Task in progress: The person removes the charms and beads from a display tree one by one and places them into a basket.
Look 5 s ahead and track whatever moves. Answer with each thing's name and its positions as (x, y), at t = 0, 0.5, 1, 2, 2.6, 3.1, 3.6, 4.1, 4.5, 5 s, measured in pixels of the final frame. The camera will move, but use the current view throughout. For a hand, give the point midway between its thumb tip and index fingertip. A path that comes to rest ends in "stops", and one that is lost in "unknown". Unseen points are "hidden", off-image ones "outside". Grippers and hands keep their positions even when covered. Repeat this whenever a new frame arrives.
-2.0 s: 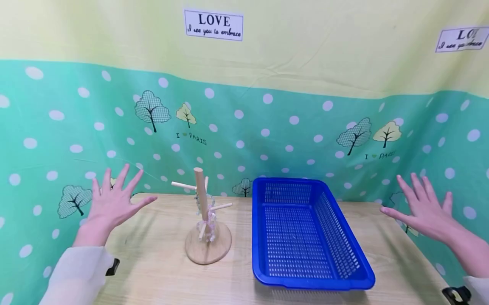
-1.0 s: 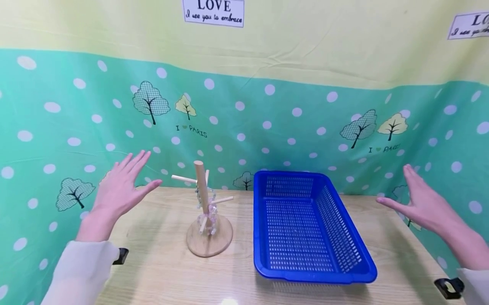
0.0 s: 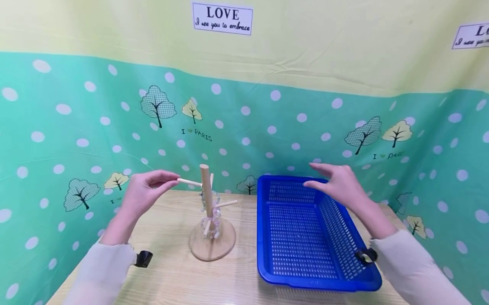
pale green bead bracelet: (209, 199) (209, 199) (209, 199) (209, 196) (210, 185) (214, 176) (241, 172) (267, 174) (280, 184) (282, 190)
right hand: (306, 175) (255, 179) (222, 188) (211, 191) (213, 180) (217, 170) (243, 165) (270, 169) (283, 178) (285, 185)

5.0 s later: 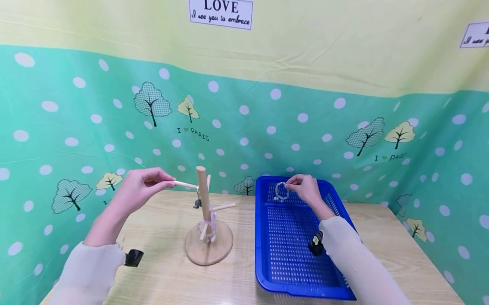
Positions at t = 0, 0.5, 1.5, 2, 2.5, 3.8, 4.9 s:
pale green bead bracelet: (281, 191) (283, 198) (279, 207) (276, 213) (274, 214) stops
right hand: (284, 186) (285, 192) (280, 205) (275, 216) (272, 217) (263, 195) (216, 197)

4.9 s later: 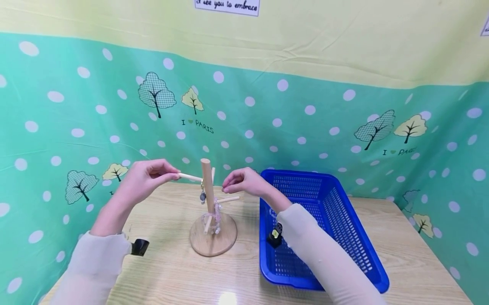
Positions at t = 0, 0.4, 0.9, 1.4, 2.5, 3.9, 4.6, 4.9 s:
pink bead bracelet: (218, 215) (218, 215) (217, 214) (221, 211) (246, 200) (292, 201) (298, 215) (296, 215)
right hand: (220, 190) (213, 196) (212, 199) (219, 200) (242, 189) (289, 192) (295, 207) (293, 207)

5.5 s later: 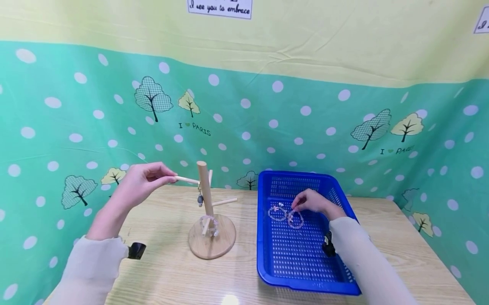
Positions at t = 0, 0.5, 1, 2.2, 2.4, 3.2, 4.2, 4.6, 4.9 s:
pale lavender bead bracelet: (209, 225) (209, 225) (209, 225) (209, 225) (209, 225) (209, 225) (208, 227) (207, 232) (207, 237)
right hand: (292, 210) (289, 204) (282, 199) (232, 213) (223, 220) (203, 223) (207, 221) (204, 226) (203, 233)

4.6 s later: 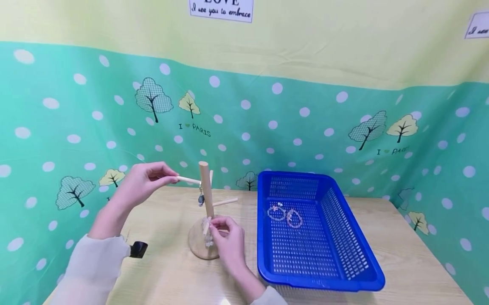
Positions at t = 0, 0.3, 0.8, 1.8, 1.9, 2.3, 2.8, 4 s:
pale lavender bead bracelet: (208, 231) (208, 237) (204, 248) (215, 247) (219, 242) (238, 216) (272, 179) (302, 202)
right hand: (205, 225) (204, 232) (200, 243) (211, 240) (216, 235) (237, 211) (273, 171) (302, 197)

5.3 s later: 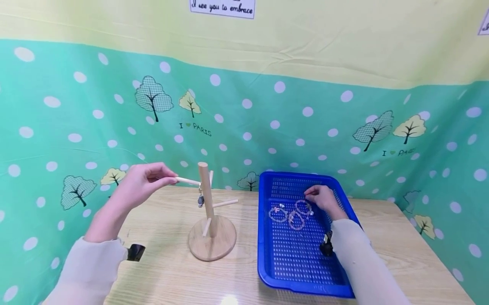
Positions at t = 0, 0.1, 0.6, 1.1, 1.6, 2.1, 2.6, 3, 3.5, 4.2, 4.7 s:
left hand: (172, 182) (172, 182) (172, 180) (172, 179) (172, 179) (171, 179) (171, 179) (173, 181) (185, 185) (195, 190) (197, 188)
right hand: (305, 197) (305, 196) (303, 185) (289, 181) (261, 184) (237, 194) (232, 200) stops

